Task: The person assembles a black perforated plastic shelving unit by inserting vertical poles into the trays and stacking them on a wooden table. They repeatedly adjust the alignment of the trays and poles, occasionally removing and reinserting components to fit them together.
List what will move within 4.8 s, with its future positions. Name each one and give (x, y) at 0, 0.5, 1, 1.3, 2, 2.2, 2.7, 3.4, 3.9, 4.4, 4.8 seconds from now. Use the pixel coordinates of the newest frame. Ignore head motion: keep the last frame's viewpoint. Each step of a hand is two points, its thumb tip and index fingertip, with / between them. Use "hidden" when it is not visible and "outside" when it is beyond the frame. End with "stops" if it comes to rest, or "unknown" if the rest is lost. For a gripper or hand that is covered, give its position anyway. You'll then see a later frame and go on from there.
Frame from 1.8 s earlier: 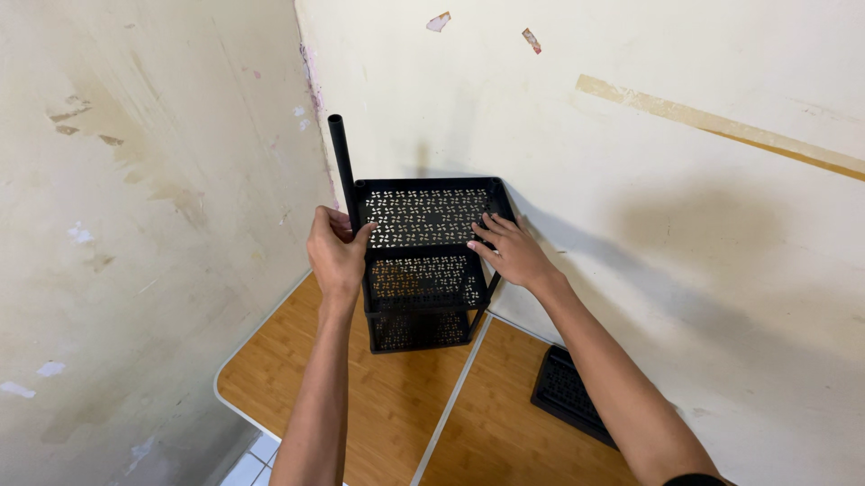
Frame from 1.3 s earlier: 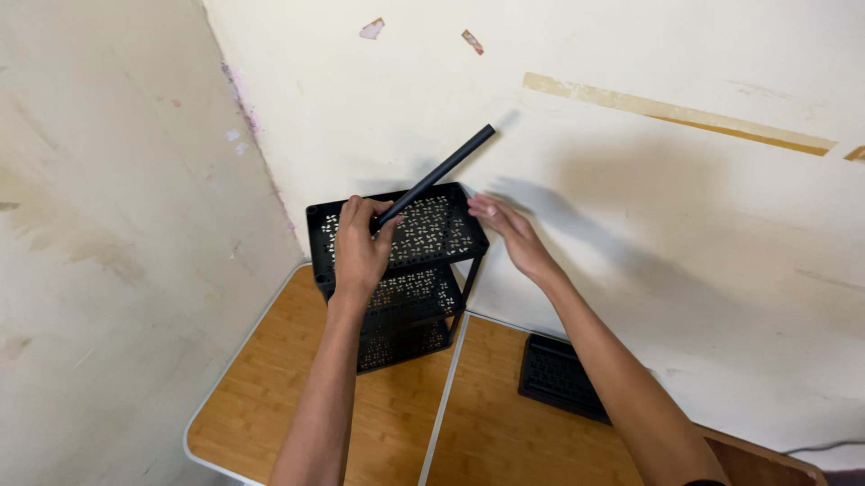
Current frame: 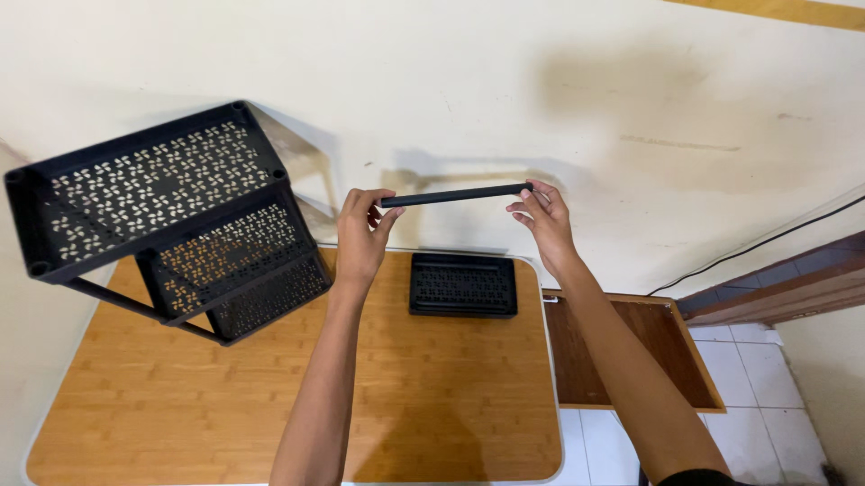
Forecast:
black plastic pole: (454, 196) (460, 234) (458, 268) (458, 276) (449, 299) (449, 299) (449, 299) hidden hidden hidden hidden
black three-tier perforated shelving unit: (196, 243) (196, 243) (196, 243) (196, 243) (196, 243) (196, 243) (196, 243) (196, 243) (236, 237) (241, 231) (243, 235)
left hand: (403, 211)/(393, 196) (437, 233)/(425, 217) (430, 269)/(423, 253) (434, 278)/(425, 260) (426, 271)/(423, 255) (415, 252)/(410, 243) (347, 225)/(343, 226) (129, 267)/(118, 257) (59, 247)/(12, 224) (46, 246)/(9, 220) (59, 270)/(39, 262)
right hand: (526, 193)/(526, 182) (525, 235)/(523, 220) (502, 275)/(506, 257) (500, 287)/(504, 266) (493, 275)/(490, 248) (481, 260)/(478, 231) (415, 243)/(406, 207) (270, 249)/(244, 203) (176, 255)/(167, 218) (150, 263)/(135, 214) (147, 273)/(136, 221)

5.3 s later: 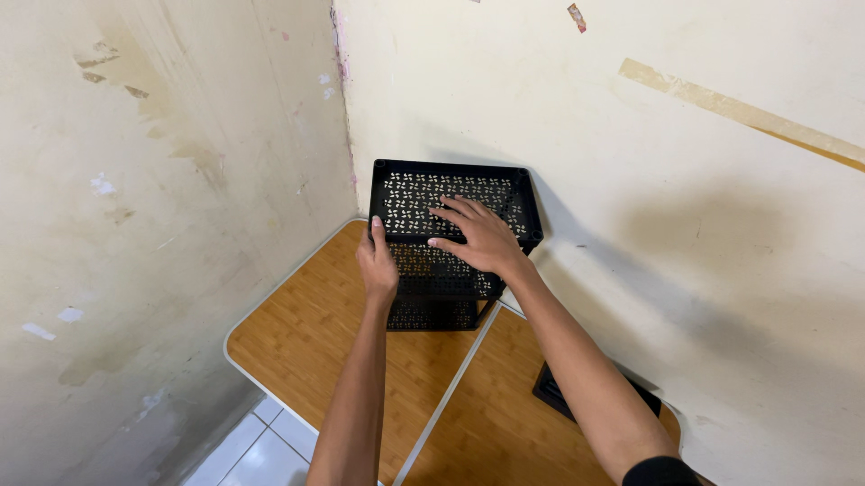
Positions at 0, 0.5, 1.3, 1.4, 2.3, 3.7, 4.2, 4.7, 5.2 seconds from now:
black three-tier perforated shelving unit: (443, 257) (449, 262) (454, 266) (454, 267) (451, 255) (446, 278) (434, 274) stops
left hand: (373, 220)/(388, 226) (376, 216)/(379, 247) (381, 210)/(379, 240) (381, 211)/(381, 242) (371, 213)/(381, 236) (353, 247)/(364, 264) (339, 247)/(353, 262) (333, 249)/(349, 253) (333, 246)/(345, 260)
right hand: (429, 248)/(433, 212) (416, 246)/(432, 214) (411, 244)/(429, 212) (411, 244)/(428, 212) (414, 235)/(427, 219) (420, 265)/(409, 256) (398, 266)/(397, 251) (365, 259)/(385, 244) (365, 263)/(386, 247)

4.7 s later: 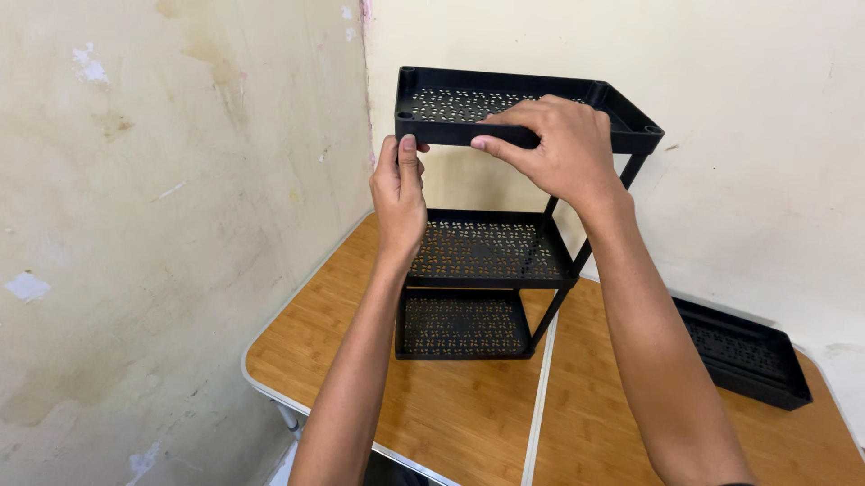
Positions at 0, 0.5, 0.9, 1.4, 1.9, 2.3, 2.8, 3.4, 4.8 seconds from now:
left hand: (407, 136)/(426, 156) (401, 136)/(416, 174) (402, 137)/(413, 178) (398, 131)/(417, 170) (398, 132)/(412, 175) (401, 128)/(421, 166) (397, 137)/(411, 179) (400, 132)/(412, 176) (508, 131)/(492, 82)
right hand: (471, 150)/(496, 127) (471, 157)/(497, 134) (476, 158)/(502, 132) (448, 155)/(472, 127) (450, 154)/(488, 136) (454, 149)/(489, 131) (450, 156)/(477, 135) (450, 155)/(479, 134) (639, 109)/(611, 140)

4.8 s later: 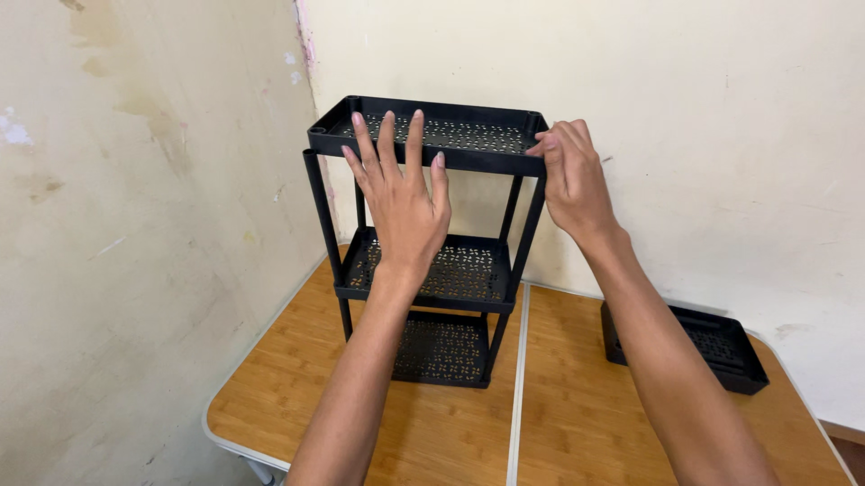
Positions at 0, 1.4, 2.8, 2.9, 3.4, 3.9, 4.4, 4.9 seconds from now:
left hand: (438, 158)/(418, 116) (413, 135)/(417, 145) (372, 169)/(401, 184) (369, 169)/(404, 189) (366, 168)/(388, 213) (378, 175)/(403, 203) (382, 173)/(400, 214) (383, 166)/(395, 213)
right hand: (549, 131)/(535, 159) (486, 194)/(508, 175) (405, 177)/(421, 164) (406, 179)/(419, 163) (429, 190)/(446, 165) (430, 189)/(456, 166) (422, 196)/(465, 178) (424, 192)/(465, 177)

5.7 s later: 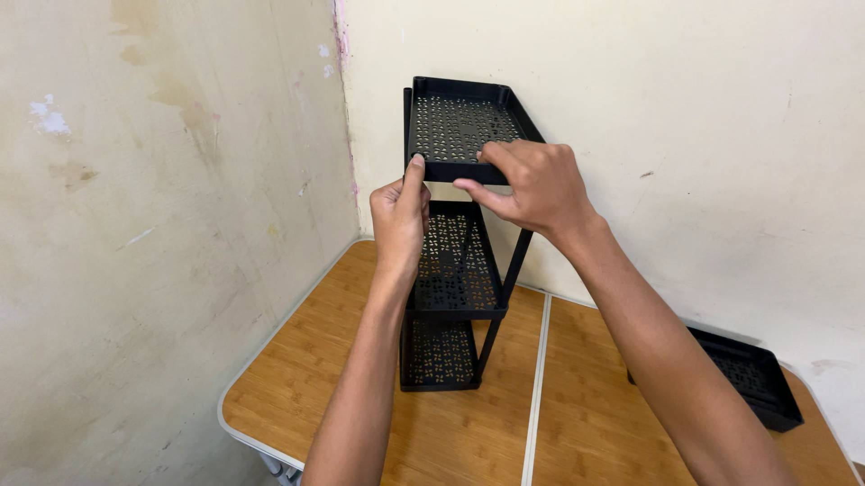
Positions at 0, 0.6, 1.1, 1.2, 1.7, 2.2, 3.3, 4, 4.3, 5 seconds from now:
black three-tier perforated shelving unit: (457, 251) (450, 246) (443, 250) (445, 250) (441, 238) (447, 249) (445, 261) (440, 261) stops
left hand: (416, 157)/(422, 209) (397, 147)/(393, 144) (361, 143)/(350, 126) (372, 141)/(349, 115) (435, 151)/(410, 133) (376, 141)/(373, 128) (362, 159)/(348, 123) (353, 168)/(372, 196) (349, 162)/(366, 207) (341, 153)/(370, 192)
right hand: (462, 180)/(493, 169) (552, 126)/(513, 146) (477, 194)/(460, 150) (469, 196)/(453, 150) (444, 181)/(436, 140) (514, 158)/(523, 141) (404, 180)/(421, 152) (424, 185)/(419, 152) (457, 164)/(429, 150) (453, 161)/(431, 147)

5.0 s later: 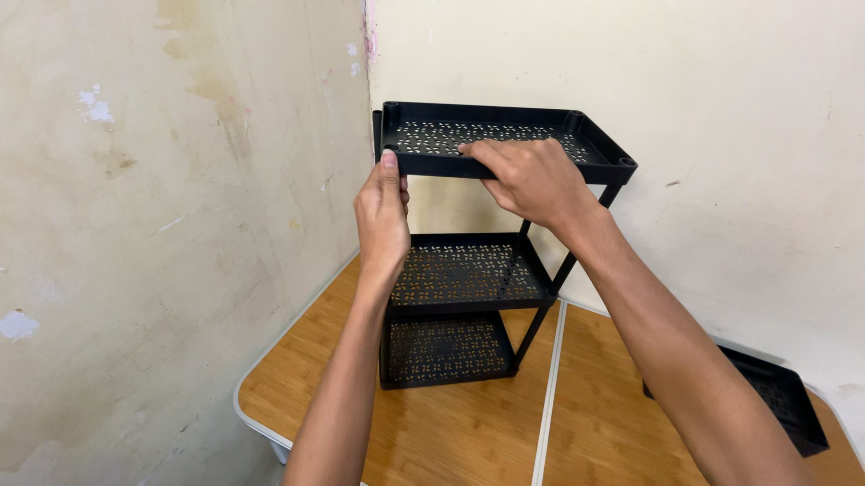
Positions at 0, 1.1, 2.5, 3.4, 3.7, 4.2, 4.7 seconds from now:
black three-tier perforated shelving unit: (468, 261) (469, 261) (475, 263) (470, 271) (492, 255) (499, 249) (475, 251)
left hand: (383, 155)/(406, 193) (389, 146)/(389, 197) (465, 152)/(449, 165) (416, 118)/(425, 125) (457, 137)/(463, 120) (464, 152)/(482, 190) (435, 167)/(444, 191)
right hand: (489, 168)/(468, 153) (489, 172)/(475, 154) (604, 140)/(581, 168) (582, 199)/(584, 175) (563, 192)/(576, 171) (547, 187)/(557, 170) (479, 194)/(485, 163)

